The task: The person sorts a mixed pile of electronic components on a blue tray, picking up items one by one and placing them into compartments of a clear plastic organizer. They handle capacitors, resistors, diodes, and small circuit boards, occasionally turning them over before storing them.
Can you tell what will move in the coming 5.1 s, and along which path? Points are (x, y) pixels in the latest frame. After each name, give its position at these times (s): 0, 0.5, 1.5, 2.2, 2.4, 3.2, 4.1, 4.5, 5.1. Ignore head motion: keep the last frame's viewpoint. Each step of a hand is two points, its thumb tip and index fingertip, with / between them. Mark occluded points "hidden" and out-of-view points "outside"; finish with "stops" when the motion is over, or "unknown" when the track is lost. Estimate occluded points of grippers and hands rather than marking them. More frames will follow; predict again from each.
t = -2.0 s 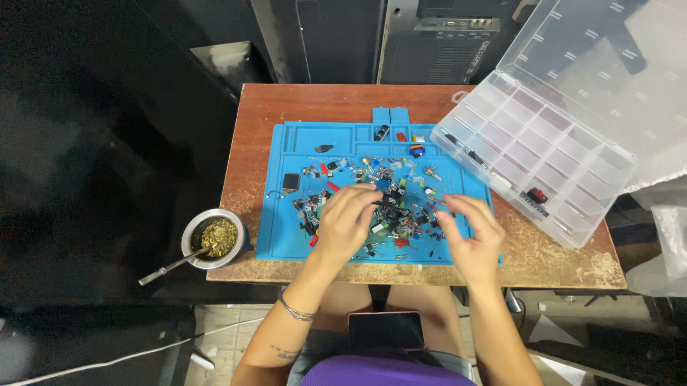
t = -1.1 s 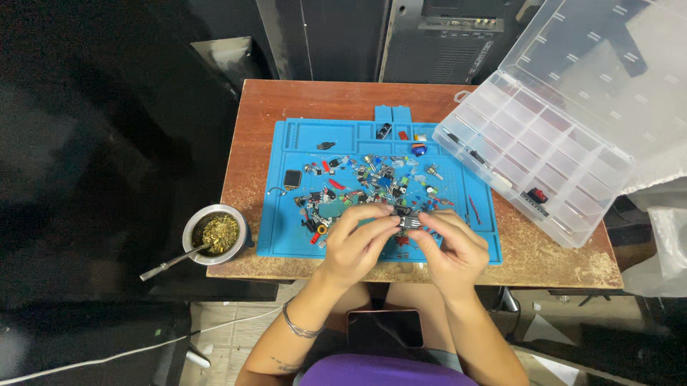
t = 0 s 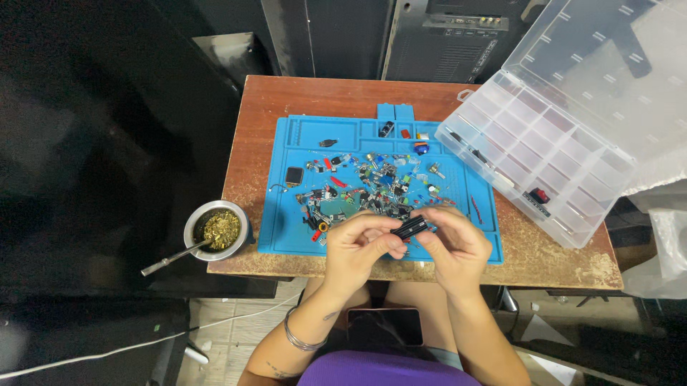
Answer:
black rectangular component with metal pins: (410, 227) (407, 231) (399, 225) (406, 224) (403, 227) (396, 234) (387, 225) (395, 233) (394, 233)
left hand: (402, 238)/(400, 224) (403, 238)/(404, 219) (396, 227)/(403, 222) (397, 228)/(401, 221) (392, 228)/(395, 224) (392, 235)/(395, 228) (382, 222)/(391, 220) (389, 233)/(400, 228) (388, 232)/(398, 227)
right hand: (417, 234)/(426, 213) (414, 238)/(420, 226) (393, 240)/(412, 216) (402, 231)/(418, 215) (401, 241)/(427, 210) (400, 235)/(413, 212) (390, 248)/(417, 215) (407, 235)/(425, 214) (403, 238)/(423, 209)

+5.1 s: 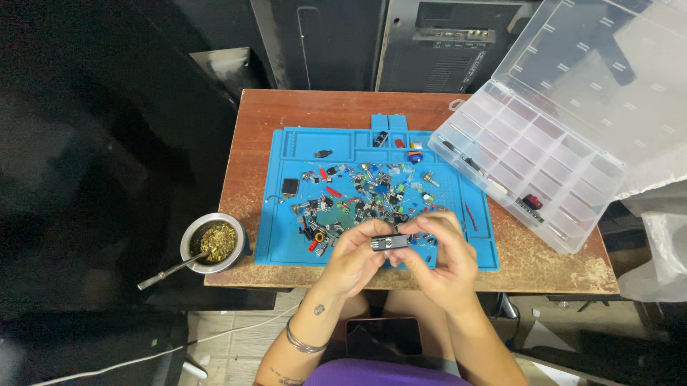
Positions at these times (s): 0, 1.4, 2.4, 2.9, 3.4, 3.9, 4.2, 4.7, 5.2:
black rectangular component with metal pins: (390, 242) (397, 248) (505, 201) (533, 207) (530, 205) (535, 211) stops
small blue circuit board: (381, 189) (381, 189) (381, 189) (381, 189) (381, 189) (386, 190) (383, 180) (369, 174) (369, 181)
left hand: (384, 242)/(394, 236) (379, 245)/(388, 238) (378, 239)/(385, 232) (321, 231)/(327, 229) (365, 198)/(371, 187) (375, 197)/(385, 179) (380, 189)/(380, 176) (367, 187)/(364, 167) (366, 197)/(358, 170)
right hand: (398, 248)/(416, 219) (405, 249)/(411, 236) (496, 207)/(507, 198) (529, 211)/(531, 203) (532, 211)/(530, 202) (523, 210)/(531, 204) stops

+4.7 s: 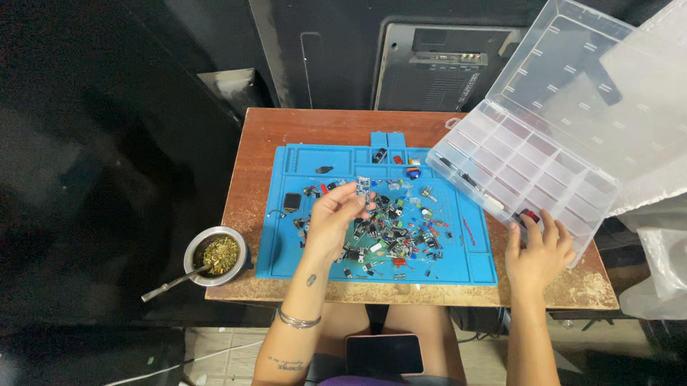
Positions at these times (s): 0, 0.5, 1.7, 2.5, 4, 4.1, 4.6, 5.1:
small blue circuit board: (363, 188) (362, 194) (391, 227) (405, 253) (415, 266) stops
left hand: (362, 200)/(359, 181) (361, 210)/(354, 184) (393, 236)/(385, 210) (399, 263)/(387, 240) (406, 274)/(399, 284) (410, 278)/(404, 287) (392, 280)/(401, 295) (394, 273)/(401, 284)
right hand: (514, 224)/(523, 217) (514, 224)/(523, 218) (399, 255)/(420, 226) (424, 266)/(434, 241) (440, 269)/(434, 261) (444, 270)/(437, 262) (432, 278)/(435, 264) (427, 273)/(436, 263)

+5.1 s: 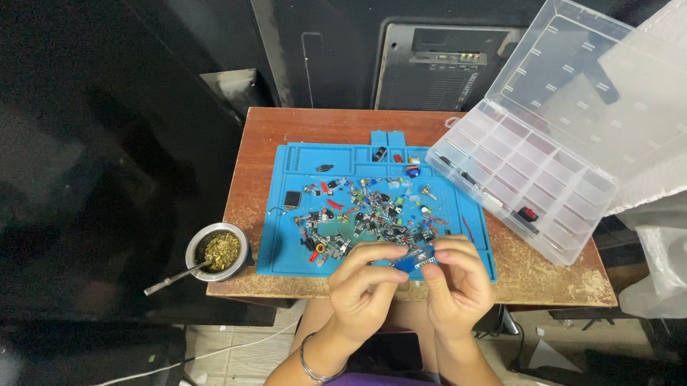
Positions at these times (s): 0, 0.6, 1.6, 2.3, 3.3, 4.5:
small blue circuit board: (414, 258) (415, 256) (418, 254) (407, 242) (409, 242) (394, 285)
left hand: (396, 267)/(403, 277) (403, 267)/(393, 246) (410, 262)/(409, 260) (398, 252)/(393, 256) (397, 245)/(393, 249) (396, 288)/(396, 288)
right hand: (429, 267)/(438, 258) (427, 266)/(441, 262) (430, 257)/(439, 258) (406, 264)/(420, 240) (416, 255)/(426, 233) (396, 289)/(399, 289)

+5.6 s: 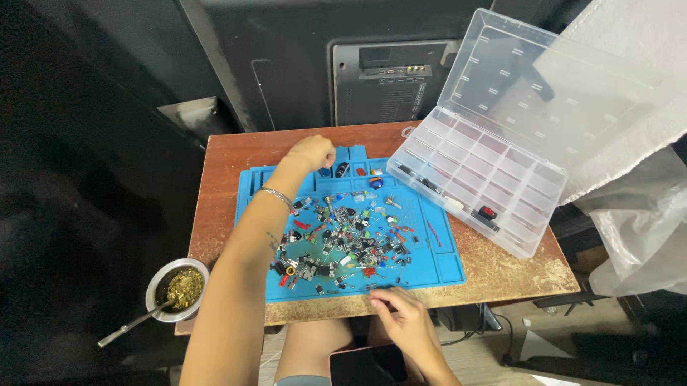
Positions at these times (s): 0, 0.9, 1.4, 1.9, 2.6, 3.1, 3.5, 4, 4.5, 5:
small clear plastic cap: (369, 195) (369, 195) (369, 195) (369, 195) (372, 202) (376, 209) (347, 238) (317, 266) (309, 266) (315, 270)
left hand: (315, 164)/(326, 169) (328, 168)/(333, 160) (333, 171)/(335, 167) (318, 174)/(334, 156) (369, 198)/(374, 197) (372, 209)/(377, 201) (342, 242)/(347, 230) (310, 269)/(314, 259) (305, 273)/(305, 257) (309, 273)/(312, 262)
right hand: (373, 301)/(371, 296) (374, 300)/(371, 296) (374, 300)/(371, 297) (373, 302)/(370, 299) (373, 302)/(371, 299) (372, 301)/(370, 298) (376, 254)/(372, 250) (374, 209)/(373, 205) (379, 215)/(380, 206) (380, 215)/(382, 211)

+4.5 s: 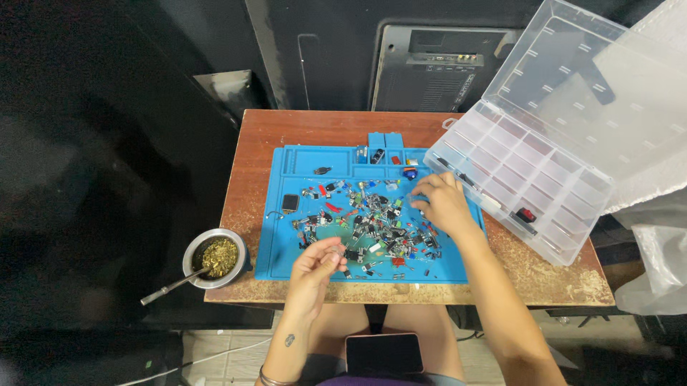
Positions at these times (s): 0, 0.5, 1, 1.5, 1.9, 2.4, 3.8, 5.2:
small clear plastic cap: (342, 249) (348, 254) (361, 253) (362, 253) (360, 256) (382, 253) hidden hidden
small clear plastic cap: hidden hidden hidden hidden (413, 214) (405, 245) (534, 247) hidden
left hand: (338, 255)/(339, 240) (342, 256)/(345, 245) (359, 257)/(360, 246) (359, 259)/(361, 246) (356, 260)/(357, 248) (382, 256)/(381, 245) (380, 272)/(386, 261) (327, 269)/(330, 257)
right hand: (413, 205)/(415, 196) (413, 205)/(416, 201) (409, 217)/(411, 207) (412, 218)/(406, 204) (407, 217)/(408, 210) (406, 246)/(399, 234) (535, 258)/(540, 249) (486, 210)/(493, 205)

